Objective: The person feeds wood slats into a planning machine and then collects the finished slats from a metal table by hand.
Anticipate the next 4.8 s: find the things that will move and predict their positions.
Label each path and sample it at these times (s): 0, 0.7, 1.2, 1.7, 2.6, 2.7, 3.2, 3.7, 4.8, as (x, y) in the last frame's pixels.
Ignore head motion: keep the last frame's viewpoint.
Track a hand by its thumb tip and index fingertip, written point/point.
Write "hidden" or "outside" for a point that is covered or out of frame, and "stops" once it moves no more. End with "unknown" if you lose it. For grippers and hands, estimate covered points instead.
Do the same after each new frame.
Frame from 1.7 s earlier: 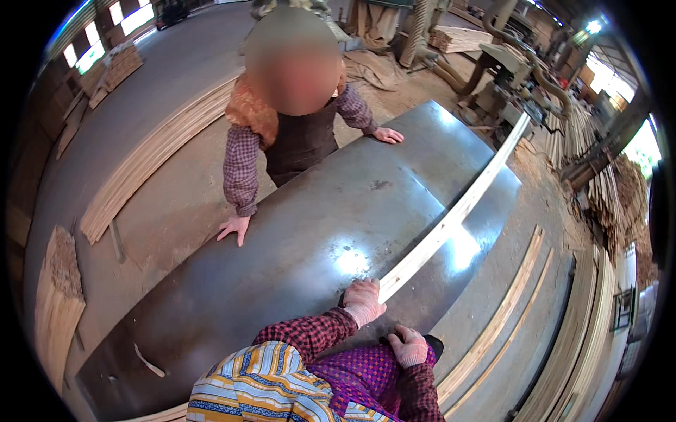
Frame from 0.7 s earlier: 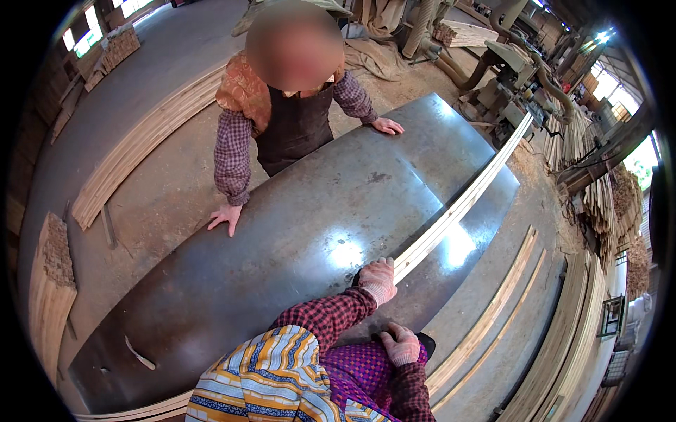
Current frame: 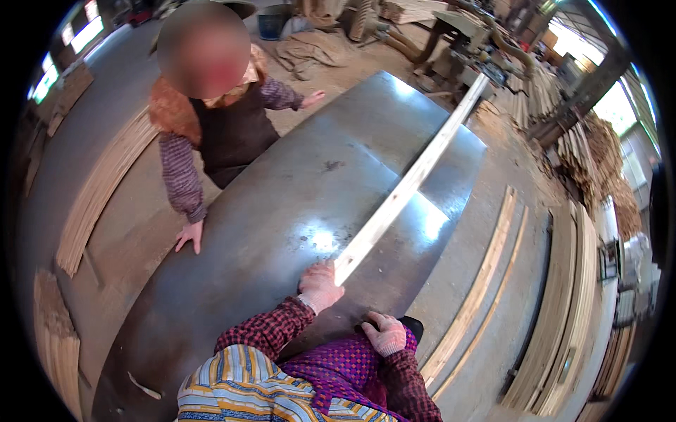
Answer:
bundle of long pale wood slats: (382, 218) (391, 202) (390, 200) (390, 201) (389, 202) stops
left hand: (341, 288)/(329, 266) (353, 262)/(343, 244) stops

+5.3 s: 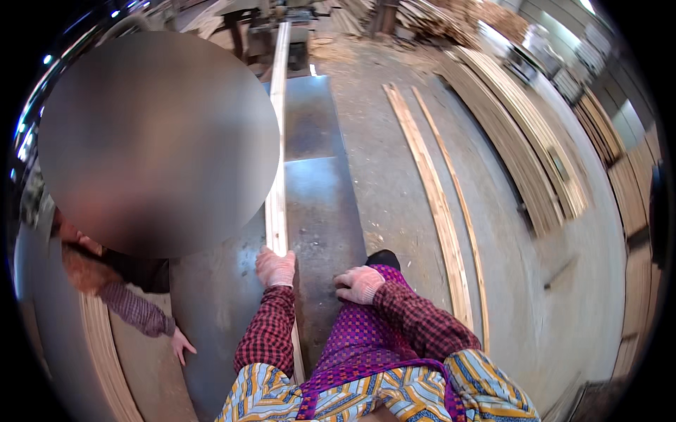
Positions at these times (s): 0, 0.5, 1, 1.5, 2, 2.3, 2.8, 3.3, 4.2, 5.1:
bundle of long pale wood slats: (276, 206) (278, 205) (279, 204) (279, 202) (281, 200) (276, 194) (279, 185) (279, 193) (284, 261) (279, 230)
left hand: (290, 254)/(268, 254) (291, 255)/(269, 253) (294, 254)/(271, 253) (294, 253)/(273, 252) (297, 252)/(274, 251) (296, 251)/(275, 251) (297, 250)/(277, 248) (296, 252)/(274, 250) (267, 291)/(263, 290) (287, 310)/(278, 308)

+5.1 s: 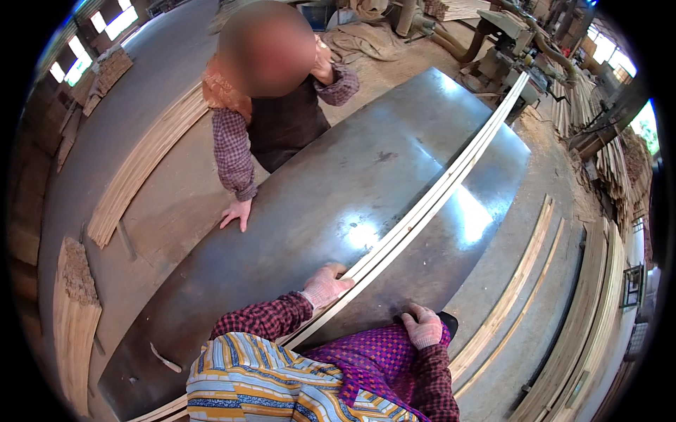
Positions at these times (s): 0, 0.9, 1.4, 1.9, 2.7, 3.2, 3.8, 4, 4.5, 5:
bundle of long pale wood slats: (410, 224) (428, 206) (423, 209) (424, 210) (427, 208) (427, 208) (427, 208) (426, 208) (426, 207) (421, 213)
left hand: (352, 282)/(343, 272) (394, 268)/(376, 236) stops

